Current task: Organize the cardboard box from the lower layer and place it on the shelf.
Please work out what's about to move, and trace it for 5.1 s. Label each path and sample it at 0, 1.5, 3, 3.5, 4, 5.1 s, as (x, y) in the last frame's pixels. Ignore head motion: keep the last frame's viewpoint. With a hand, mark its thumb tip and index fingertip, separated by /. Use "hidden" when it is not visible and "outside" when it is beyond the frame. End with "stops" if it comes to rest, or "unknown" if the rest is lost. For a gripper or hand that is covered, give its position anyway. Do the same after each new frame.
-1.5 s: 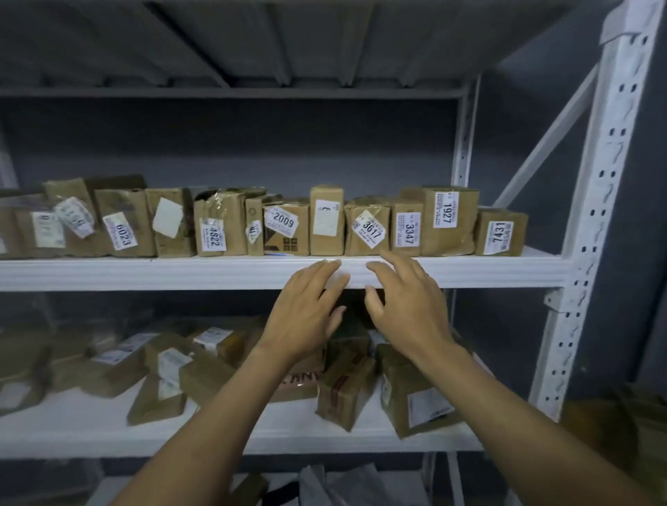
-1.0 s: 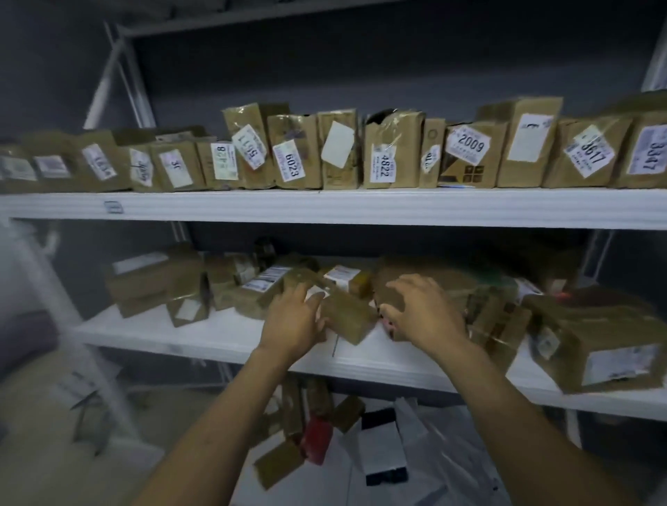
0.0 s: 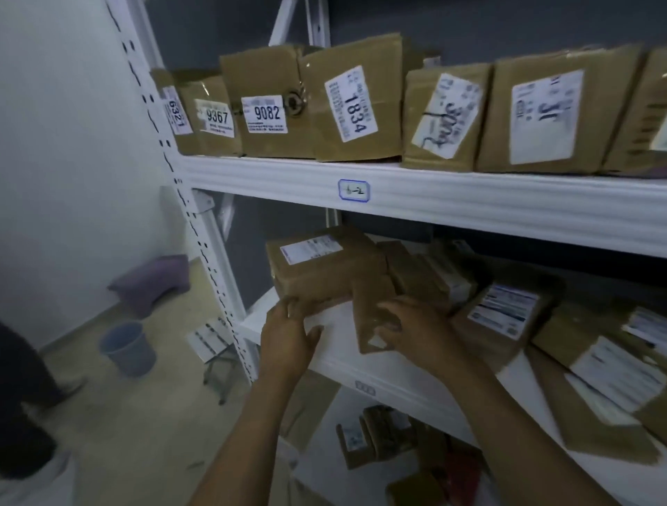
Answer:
large cardboard box labeled 9654: (323, 267) (322, 282) (310, 292) (317, 297) (316, 290) (278, 273)
left hand: (319, 330)/(308, 300) (262, 267)/(281, 266) (272, 304)/(266, 261) (273, 307)/(270, 278) (272, 298)/(271, 265) (226, 296)/(197, 254)
right hand: (376, 327)/(379, 301) (316, 286)/(348, 278) (292, 313)/(317, 303) (289, 321)/(308, 293) (276, 310)/(327, 264) (243, 284)/(272, 243)

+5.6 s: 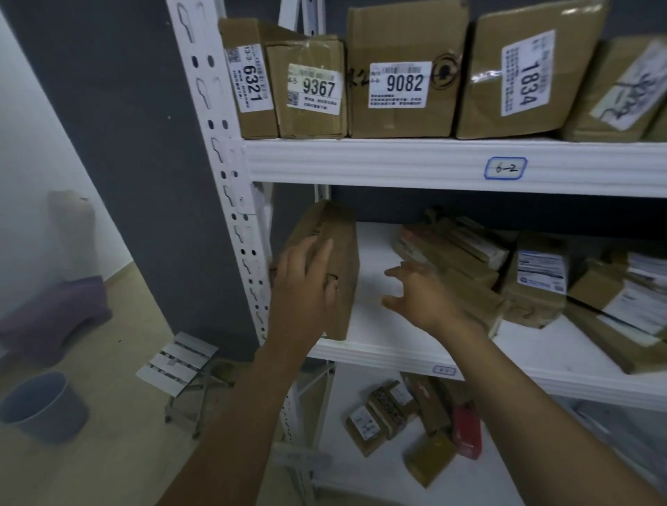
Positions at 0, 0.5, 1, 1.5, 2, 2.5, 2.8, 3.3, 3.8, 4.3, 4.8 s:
small cardboard box with blank white sticker: (471, 303) (466, 312) (464, 315) (430, 303) (407, 300) (390, 302) (382, 310) (375, 307) (376, 304) (384, 302) (384, 302)
left hand: (331, 281)/(325, 242) (442, 326)/(422, 284) (476, 343)/(433, 291) (434, 311)/(393, 271) (410, 323)/(395, 276) (377, 324)/(374, 283) (345, 327)/(346, 291) (330, 331)/(326, 275) (335, 319)/(340, 265) (383, 312)/(385, 277) (451, 300)/(439, 268)
right hand: (379, 298)/(386, 267) (470, 333)/(474, 298) (486, 299)/(478, 308) (452, 315)/(461, 278) (409, 319)/(413, 273) (396, 327)/(389, 296) (388, 332)/(379, 302) (377, 321)/(369, 292) (373, 317)/(367, 290) (441, 292)/(442, 274) (476, 288)/(473, 266)

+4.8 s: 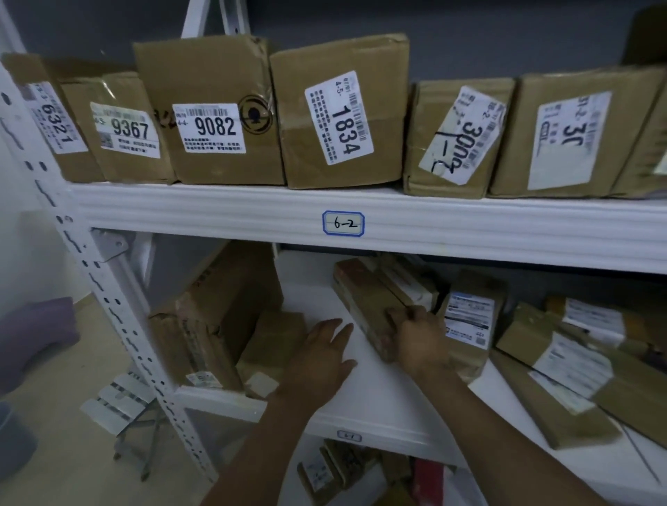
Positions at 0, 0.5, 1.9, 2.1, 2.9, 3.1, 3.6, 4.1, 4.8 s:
long cardboard box with red tape mark: (372, 306) (370, 332) (362, 358) (362, 357) (319, 344) (318, 343) (323, 338) stops
cardboard box labeled 3007: (469, 321) (469, 321) (469, 321) (469, 321) (469, 321) (469, 321) (469, 321) (467, 320) (452, 338)
left hand: (357, 353)/(350, 315) (377, 322)/(308, 310) (365, 411)/(350, 346) (344, 416)/(344, 365) (273, 386)/(270, 334) (275, 400)/(269, 347) (395, 361)/(384, 313) (504, 362)/(455, 310) (446, 432)/(395, 347)
right hand: (393, 337)/(393, 312) (436, 367)/(432, 344) (364, 397)/(370, 337) (358, 418)/(357, 356) (306, 392)/(311, 340) (303, 391)/(307, 340) (434, 368)/(426, 343) (530, 391)/(513, 347) (455, 359)/(457, 342)

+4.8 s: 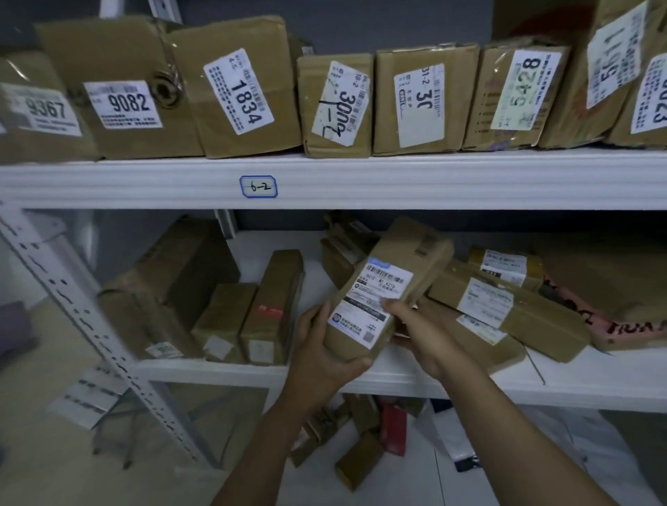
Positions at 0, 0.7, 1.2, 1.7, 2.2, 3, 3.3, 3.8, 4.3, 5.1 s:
cardboard box labeled 3007: (386, 290) (366, 299) (369, 305) (334, 323) (320, 304) (317, 306) (306, 308) stops
small box with red and white label 1205: (342, 258) (342, 258) (342, 258) (342, 258) (342, 258) (342, 258) (342, 258) (342, 258) (333, 239) (331, 241)
left hand: (371, 361)/(331, 299) (358, 351)/(316, 288) (346, 328)/(336, 286) (315, 367)/(305, 315) (270, 372)/(261, 317) (317, 329)/(300, 292) (392, 307)/(371, 275) (370, 268)/(351, 251) (356, 248)/(343, 234) (352, 258)/(335, 240)
right hand: (379, 303)/(383, 290) (379, 333)/(389, 287) (376, 310)/(381, 274) (325, 375)/(319, 317) (309, 342)/(314, 293) (339, 331)/(340, 284) (423, 314)/(414, 284) (402, 298)/(400, 271) (361, 277)/(359, 251) (353, 256)/(337, 232)

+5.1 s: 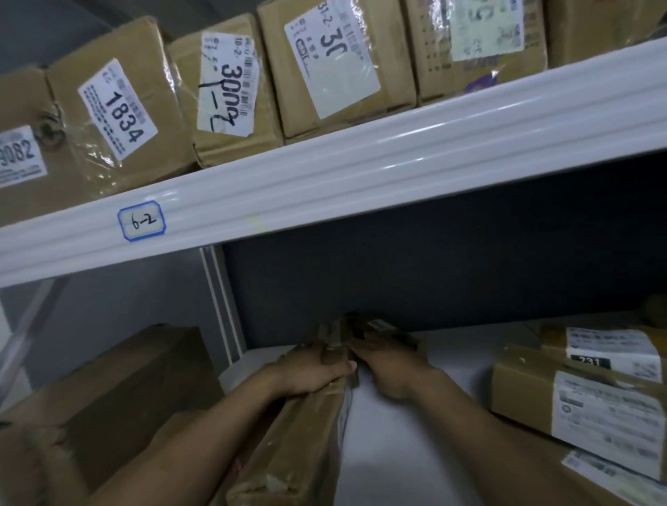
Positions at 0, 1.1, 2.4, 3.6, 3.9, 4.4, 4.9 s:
small box with red and white label 1205: (333, 339) (341, 338) (415, 392) (442, 459) (449, 465) (389, 471) (364, 477)
left hand: (359, 360)/(341, 339) (341, 368)/(338, 341) (382, 450)/(374, 394) (436, 476)/(413, 410) outside/(416, 427) outside/(301, 437) outside/(297, 430)
right hand: (368, 360)/(342, 328) (348, 356)/(344, 347) (418, 379)/(431, 360) (478, 447)/(476, 387) outside/(464, 424) outside/(385, 436) outside/(360, 451)

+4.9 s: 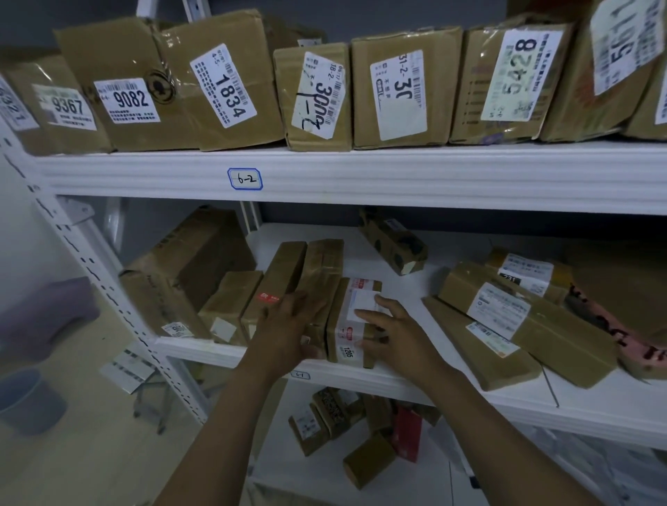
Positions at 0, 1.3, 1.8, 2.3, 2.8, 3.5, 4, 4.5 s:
slim cardboard box with green print and barcode label: (394, 242) (394, 242) (393, 235) (399, 253) (443, 272) (472, 338) (482, 353) (425, 323)
left hand: (317, 352)/(320, 296) (416, 318)/(412, 280) (433, 272)/(422, 241) (419, 283)/(403, 271) (450, 316)/(407, 300) (506, 387)/(452, 337) (490, 364)/(427, 275) (383, 325)/(347, 286)
right hand: (358, 344)/(356, 311) (472, 338)/(479, 285) (471, 324)/(492, 270) (474, 320)/(493, 270) (480, 305)/(476, 289) (508, 401)/(498, 353) (542, 414)/(527, 342) (503, 345)/(520, 315)

